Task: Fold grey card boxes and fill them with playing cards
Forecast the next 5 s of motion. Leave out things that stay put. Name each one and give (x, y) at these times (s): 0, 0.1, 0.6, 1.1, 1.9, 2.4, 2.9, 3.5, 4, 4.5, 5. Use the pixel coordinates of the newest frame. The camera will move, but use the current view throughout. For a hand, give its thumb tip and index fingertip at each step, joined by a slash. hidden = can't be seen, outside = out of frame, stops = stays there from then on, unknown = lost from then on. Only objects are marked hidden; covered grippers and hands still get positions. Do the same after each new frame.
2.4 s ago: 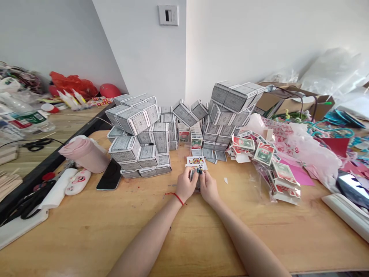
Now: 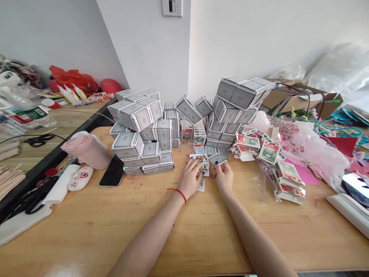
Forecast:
queen of spades playing card: (201, 185) (201, 185) (201, 185) (201, 185) (194, 181) (195, 180) (196, 180) (199, 177) (206, 173) (203, 170) (199, 172)
playing card: (199, 159) (200, 159) (199, 159) (199, 158) (189, 158) (190, 157) (190, 158) (190, 158) (202, 163) (201, 162) (206, 167)
left hand: (201, 173)/(204, 164) (201, 173)/(204, 165) (200, 172)/(203, 166) (192, 167)/(198, 160) (187, 162)/(190, 162) (187, 163)/(191, 162) (188, 163)/(191, 162) (188, 163)/(191, 162) (200, 173)/(206, 165) (195, 168)/(197, 160) (195, 166)/(194, 164)
right hand: (217, 162)/(216, 163) (216, 163)/(219, 159) (214, 165)/(215, 160) (206, 168)/(207, 166) (190, 185)/(186, 179) (191, 184)/(193, 171) (192, 184)/(197, 173) (200, 174)/(205, 173) (210, 165)/(207, 162) (202, 171)/(202, 166) (206, 167)/(206, 167)

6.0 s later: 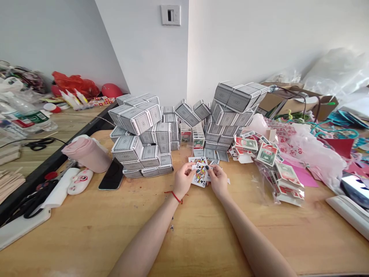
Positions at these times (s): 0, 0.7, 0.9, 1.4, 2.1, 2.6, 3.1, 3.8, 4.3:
playing card: (208, 172) (209, 169) (194, 168) (194, 167) (193, 167) (193, 167) (193, 170) (208, 171) (208, 171)
left hand: (196, 170)/(195, 164) (194, 172)/(195, 163) (196, 172)/(195, 163) (195, 173)/(196, 163) (194, 172)/(195, 163) (194, 171)/(195, 162) (195, 172)/(196, 173) (196, 173)/(198, 173) (200, 174)/(199, 172)
right hand: (208, 167)/(208, 169) (205, 170)/(207, 164) (206, 169)/(207, 164) (207, 169)/(208, 164) (207, 170)/(207, 160) (206, 170)/(205, 172) (206, 170)/(207, 175) (206, 171)/(208, 176) (206, 172)/(211, 181)

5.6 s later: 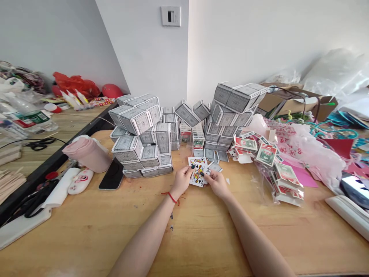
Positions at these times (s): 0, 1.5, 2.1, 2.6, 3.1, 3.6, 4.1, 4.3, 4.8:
left hand: (194, 168)/(192, 176) (198, 172)/(196, 183) (196, 170)/(196, 169) (197, 172)/(195, 175) (196, 172)/(194, 176) (198, 173)/(195, 177) stops
right hand: (203, 175)/(205, 180) (207, 169)/(208, 175) (206, 170)/(204, 174) unknown

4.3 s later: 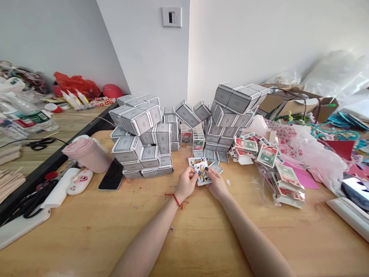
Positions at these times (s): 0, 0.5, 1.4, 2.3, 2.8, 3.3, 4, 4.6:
left hand: (200, 174)/(197, 175) (200, 175)/(198, 177) (193, 169)/(193, 172) (193, 171)/(195, 171) (194, 171)/(195, 165) (194, 171)/(195, 165) (195, 172)/(195, 170) (192, 172)/(194, 172)
right hand: (206, 169)/(202, 169) (207, 170)/(209, 181) (200, 176)/(200, 172) (201, 173)/(200, 171) (203, 172)/(202, 166) (202, 172)/(200, 168) (203, 173)/(201, 168) (203, 174)/(202, 171)

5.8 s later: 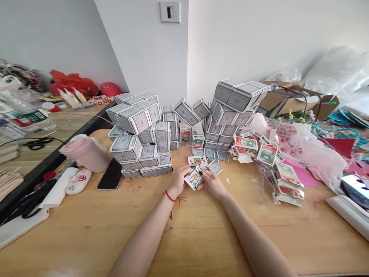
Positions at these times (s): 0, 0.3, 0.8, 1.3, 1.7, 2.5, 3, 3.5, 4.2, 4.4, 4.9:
queen of spades playing card: (194, 178) (195, 178) (196, 180) (195, 179) (199, 167) (197, 175) stops
left hand: (194, 168)/(198, 167) (199, 171)/(199, 170) (198, 173)/(198, 173) (197, 170)/(199, 170) (198, 171)/(195, 165) (191, 168)/(193, 166) (192, 167)/(194, 167) (191, 168)/(192, 173) (192, 169)/(195, 167) stops
right hand: (200, 173)/(196, 175) (198, 174)/(193, 175) (196, 176)/(191, 178) (197, 175)/(193, 177) (204, 169)/(202, 172) (200, 171)/(202, 176) (200, 172)/(198, 172) (200, 171)/(200, 172) stops

